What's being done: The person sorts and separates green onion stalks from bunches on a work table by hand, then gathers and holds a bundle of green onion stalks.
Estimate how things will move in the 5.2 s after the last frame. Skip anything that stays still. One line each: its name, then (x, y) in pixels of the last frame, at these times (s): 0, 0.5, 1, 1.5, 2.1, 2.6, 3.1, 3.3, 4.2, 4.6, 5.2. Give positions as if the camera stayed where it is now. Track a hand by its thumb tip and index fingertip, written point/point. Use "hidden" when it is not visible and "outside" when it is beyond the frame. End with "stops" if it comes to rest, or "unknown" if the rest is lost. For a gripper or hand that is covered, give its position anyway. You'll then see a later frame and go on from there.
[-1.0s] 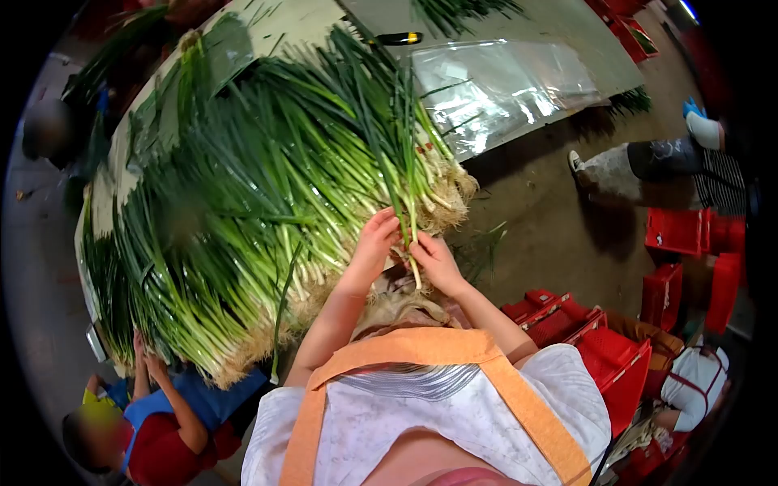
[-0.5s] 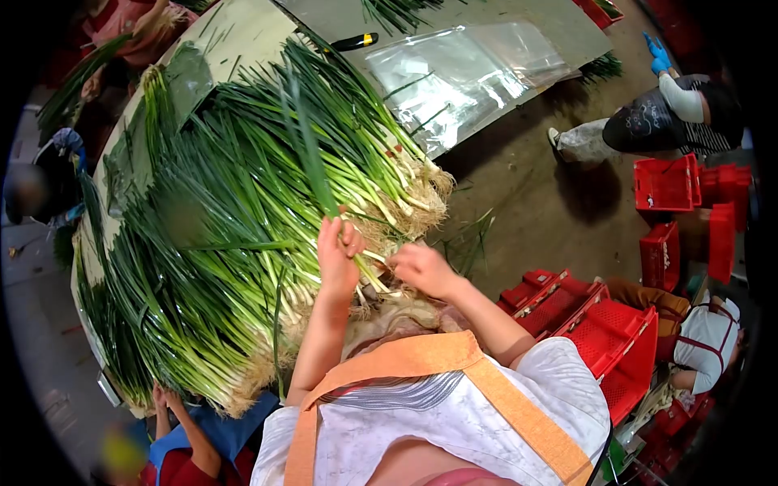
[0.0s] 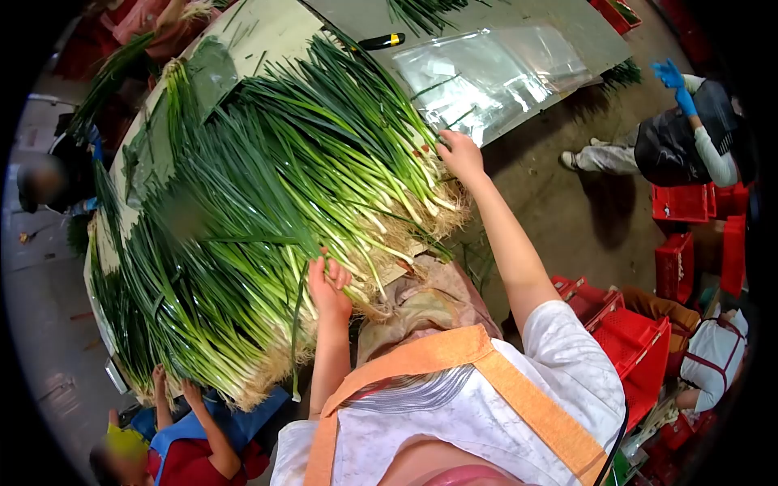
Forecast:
bunch of green onions: (304, 233) (300, 244) (296, 224) (352, 217) (297, 223) (342, 158) (483, 134) (584, 110) (698, 193) (677, 119) (716, 173)
green onion stalk with roots: (419, 131) (410, 115) (419, 135) hidden hidden hidden hidden hidden hidden hidden hidden
left hand: (317, 257)/(326, 250) (316, 269)/(323, 260) (326, 259)/(333, 249) (371, 247)/(364, 238) (326, 266)/(321, 254) (361, 273)/(354, 256) (440, 267)/(436, 235) (505, 229)/(501, 199) (651, 152)/(649, 151) (654, 102)/(653, 100) (705, 162)/(703, 164)
right hand: (440, 145)/(442, 130) (419, 126)/(431, 122) (436, 164)/(424, 166) (380, 242)/(376, 233) (448, 205)/(447, 198) (515, 155)/(507, 140) (611, 35)/(587, 24) (647, 56)/(632, 48) (728, 235)/(724, 227) (694, 249)/(693, 251) (702, 223)/(695, 220)

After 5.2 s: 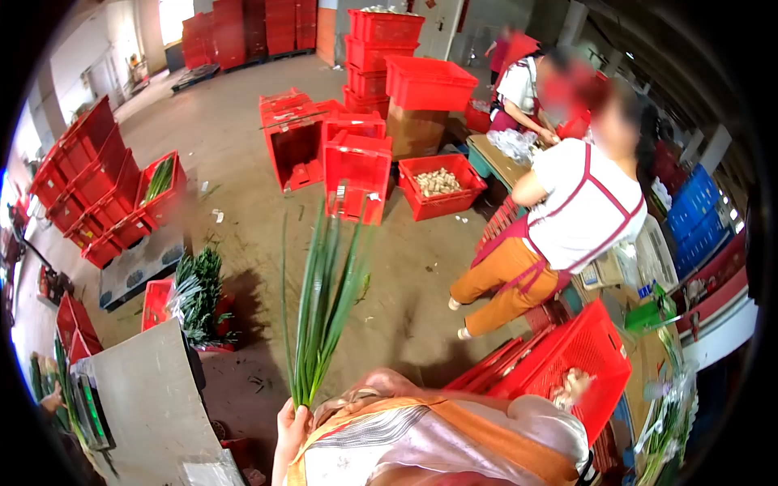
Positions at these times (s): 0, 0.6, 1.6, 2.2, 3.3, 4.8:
bunch of green onions: (317, 322) (318, 297) (278, 315) (287, 314) (310, 311) (265, 366)
left hand: (304, 406)/(307, 404) (283, 390)/(288, 385) (266, 408)/(260, 394) (264, 403)/(259, 394) (263, 407)/(256, 391) (275, 455)/(288, 448)
right hand: (401, 389)/(394, 380) (417, 265)/(417, 247) (298, 236)/(293, 235) (322, 234)/(309, 227) (367, 234)/(366, 204) (315, 260)/(303, 259)

